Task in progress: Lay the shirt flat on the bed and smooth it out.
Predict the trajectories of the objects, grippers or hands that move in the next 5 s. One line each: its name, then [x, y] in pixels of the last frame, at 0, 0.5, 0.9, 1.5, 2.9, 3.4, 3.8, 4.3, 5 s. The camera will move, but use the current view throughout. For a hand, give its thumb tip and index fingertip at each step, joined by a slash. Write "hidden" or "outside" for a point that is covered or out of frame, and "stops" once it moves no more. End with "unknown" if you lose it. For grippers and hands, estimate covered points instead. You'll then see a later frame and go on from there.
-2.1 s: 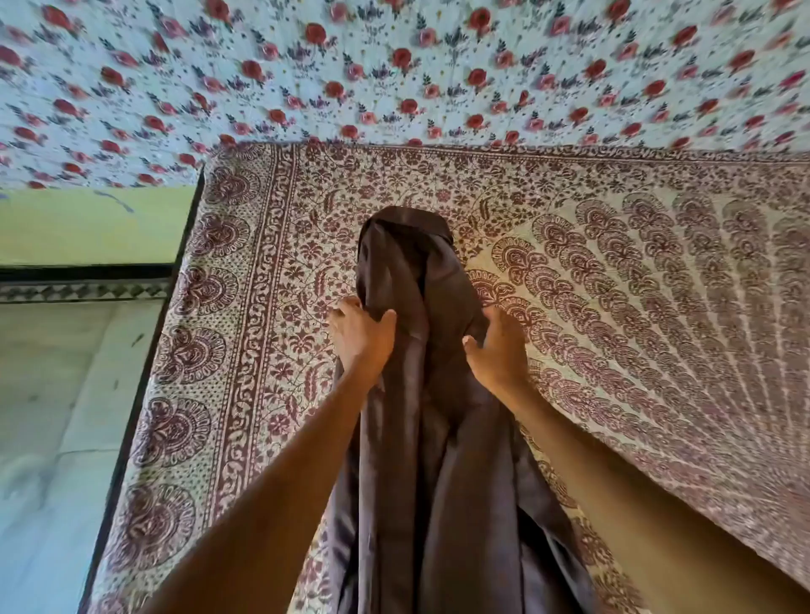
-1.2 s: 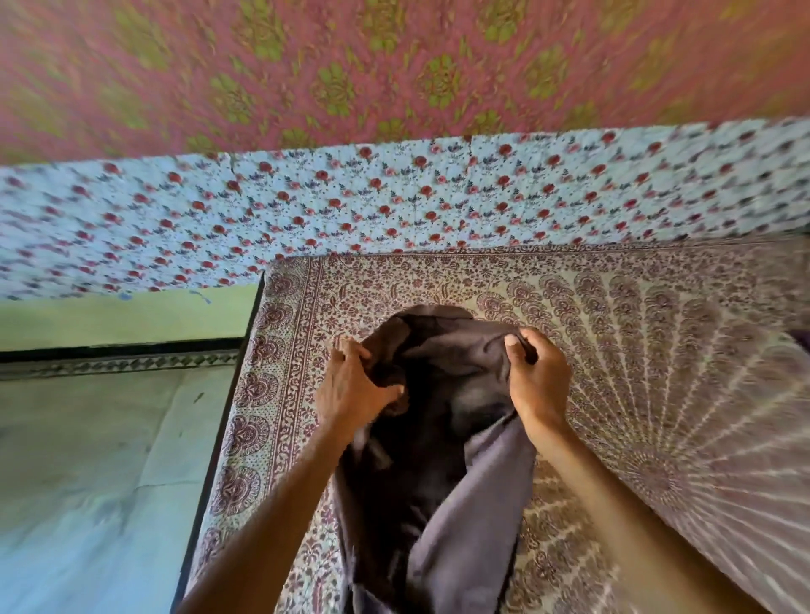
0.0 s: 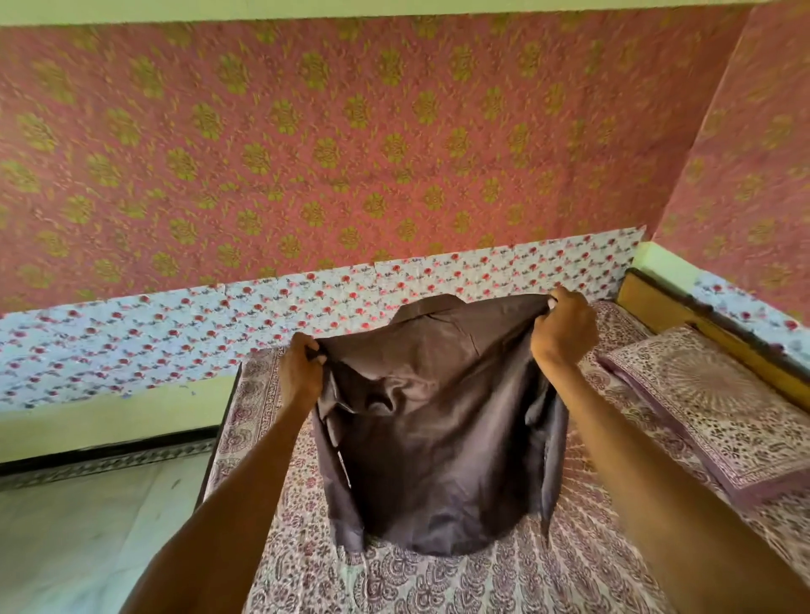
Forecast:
dark brown long-sleeved shirt: [437, 428] [454, 430] [465, 440] [499, 442] [554, 521] [560, 537] [540, 533] [490, 479] [477, 417]
left hand: [321, 362]/[315, 351] [324, 357]/[339, 346] [369, 368]/[366, 362] [374, 361]/[394, 360] [419, 426]/[423, 426] [429, 447]/[433, 444] [395, 443]/[406, 444] [379, 419]/[389, 417] [414, 332]/[408, 338]
right hand: [555, 317]/[553, 300] [603, 349]/[606, 330] [603, 363]/[611, 356] [637, 377]/[634, 367] [701, 406]/[693, 392] [674, 420]/[674, 408] [663, 421]/[662, 406] [590, 412]/[592, 408] [525, 331]/[523, 319]

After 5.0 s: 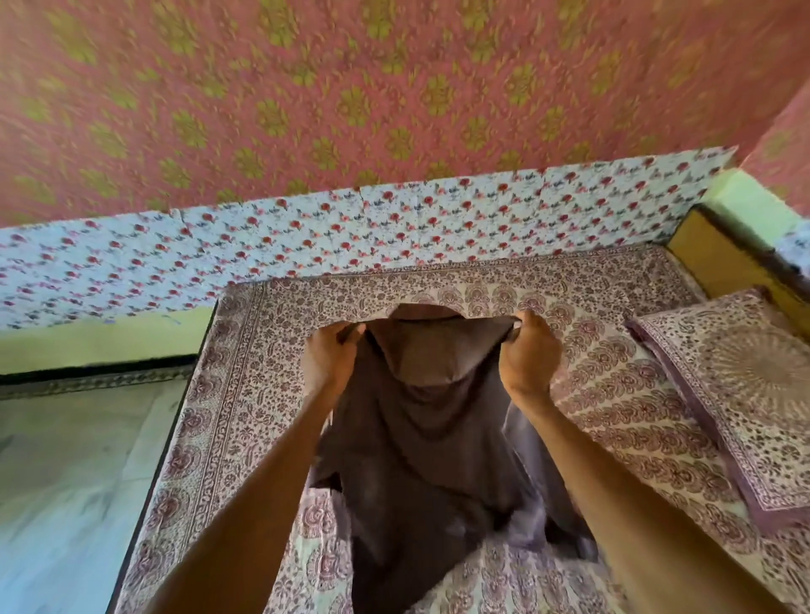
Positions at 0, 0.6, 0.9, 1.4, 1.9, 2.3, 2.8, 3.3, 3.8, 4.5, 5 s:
dark brown long-sleeved shirt: [433, 453] [483, 322] [505, 318] [444, 406] [409, 455] [423, 446] [424, 415] [419, 401] [421, 396] [419, 403] [421, 395]
left hand: [363, 325]/[356, 330] [248, 90]/[254, 96] [103, 34]/[122, 25] [233, 136]/[237, 139] [350, 369]/[348, 369] [366, 362]/[369, 360] [377, 343]/[373, 341] [385, 321]/[382, 325] [409, 318]/[404, 311] [400, 326]/[386, 329] [461, 355]/[454, 335]
right hand: [522, 334]/[523, 315] [713, 123]/[718, 90] outside [642, 157]/[643, 138] [496, 378]/[496, 378] [490, 379]/[491, 366] [483, 351]/[488, 346] [472, 335]/[471, 324] [443, 324]/[441, 317] [440, 324]/[452, 326] [498, 350]/[503, 347]

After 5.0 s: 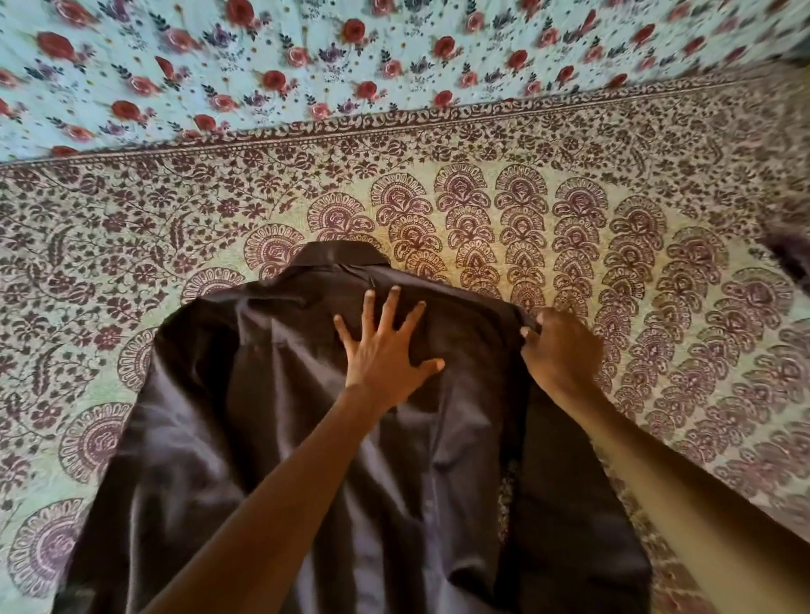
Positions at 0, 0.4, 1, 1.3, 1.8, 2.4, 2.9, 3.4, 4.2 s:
dark brown long-sleeved shirt: [354, 475] [369, 466] [373, 473] [378, 486] [378, 497] [382, 501] [375, 508] [379, 479] [345, 471]
left hand: [445, 361]/[423, 303] [444, 363]/[418, 281] [444, 366]/[417, 277] [437, 369]/[447, 314] [499, 435]/[477, 341] [480, 442]/[476, 344] [298, 376]/[305, 348] [176, 321]/[167, 318] [165, 307]/[158, 285]
right hand: [530, 333]/[539, 321] [555, 299]/[564, 289] [593, 338]/[599, 303] [576, 426]/[611, 373] [563, 425]/[563, 416] [552, 426]/[571, 435] [382, 389]/[392, 357] [246, 340]/[287, 300] [284, 280]/[305, 269]

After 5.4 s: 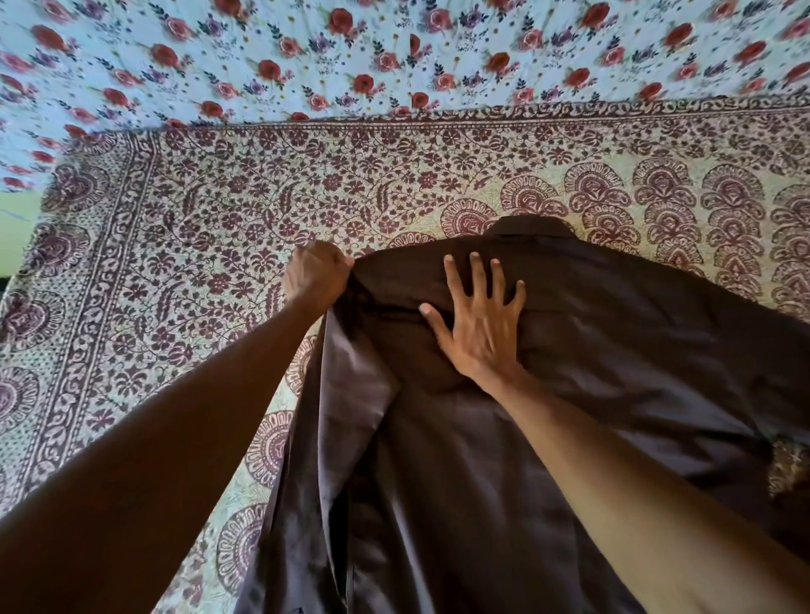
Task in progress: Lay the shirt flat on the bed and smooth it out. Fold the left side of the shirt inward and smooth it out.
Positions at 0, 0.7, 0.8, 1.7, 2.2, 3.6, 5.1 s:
dark brown long-sleeved shirt: [538, 456] [553, 463] [555, 473] [547, 493] [562, 498] [590, 495] outside
left hand: [350, 258]/[347, 263] [393, 380]/[397, 347] [367, 415]/[384, 369] [455, 438]/[457, 391] [519, 458]/[526, 434] [745, 487]/[726, 407] outside
right hand: [425, 302]/[455, 260] [439, 278]/[454, 256] [445, 284]/[452, 256] [518, 352]/[521, 327] [637, 521]/[643, 471] outside outside

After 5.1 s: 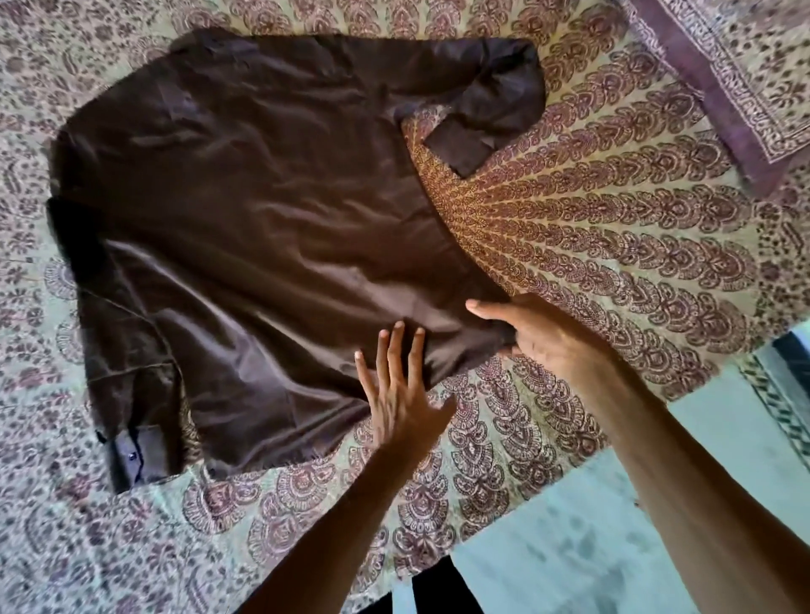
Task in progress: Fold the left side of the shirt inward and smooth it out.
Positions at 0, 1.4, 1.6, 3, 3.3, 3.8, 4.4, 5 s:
dark brown long-sleeved shirt: [272, 234] [281, 241] [275, 240] [228, 286] [239, 278] [256, 277] [265, 279] [274, 271]
left hand: [458, 398]/[419, 332] [293, 422]/[288, 399] [232, 432]/[190, 448] [191, 511]/[172, 522] [180, 500]/[141, 480] [357, 492]/[357, 466] [344, 442]/[344, 440] [387, 447]/[400, 424]
right hand: [464, 310]/[475, 331] [410, 412]/[423, 412] [380, 425]/[396, 435] [333, 461]/[344, 452] [397, 473]/[396, 482] [415, 456]/[416, 455] [392, 450]/[397, 468] [485, 394]/[512, 379]

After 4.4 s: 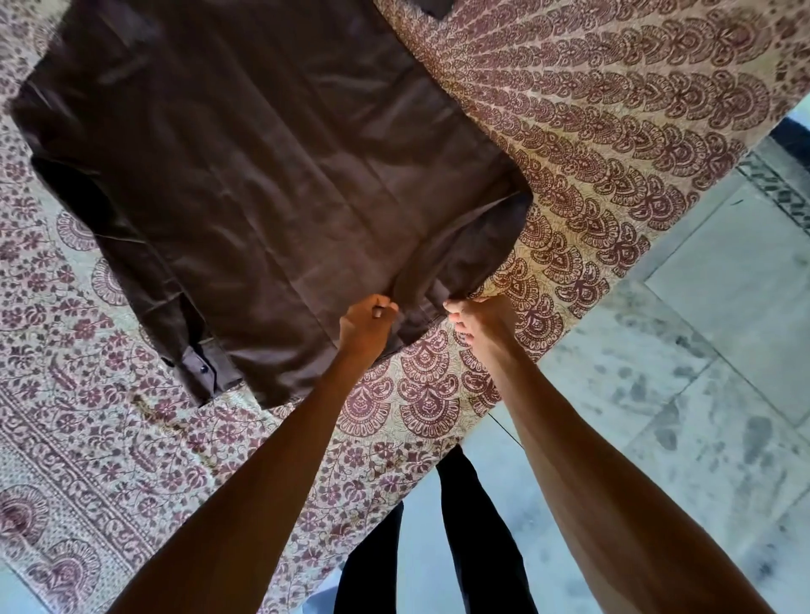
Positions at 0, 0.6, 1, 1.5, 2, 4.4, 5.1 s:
dark brown long-sleeved shirt: [272, 158] [279, 146] [286, 150] [288, 150] [275, 158] [39, 120] [29, 132]
left hand: [393, 306]/[393, 308] [435, 299]/[442, 278] [445, 270]/[462, 249] [363, 328]/[342, 316] [289, 379]/[290, 380] outside outside
right hand: [440, 306]/[449, 319] [517, 224]/[540, 203] [528, 178]/[530, 181] [471, 225]/[471, 203] [365, 363]/[341, 344] outside outside

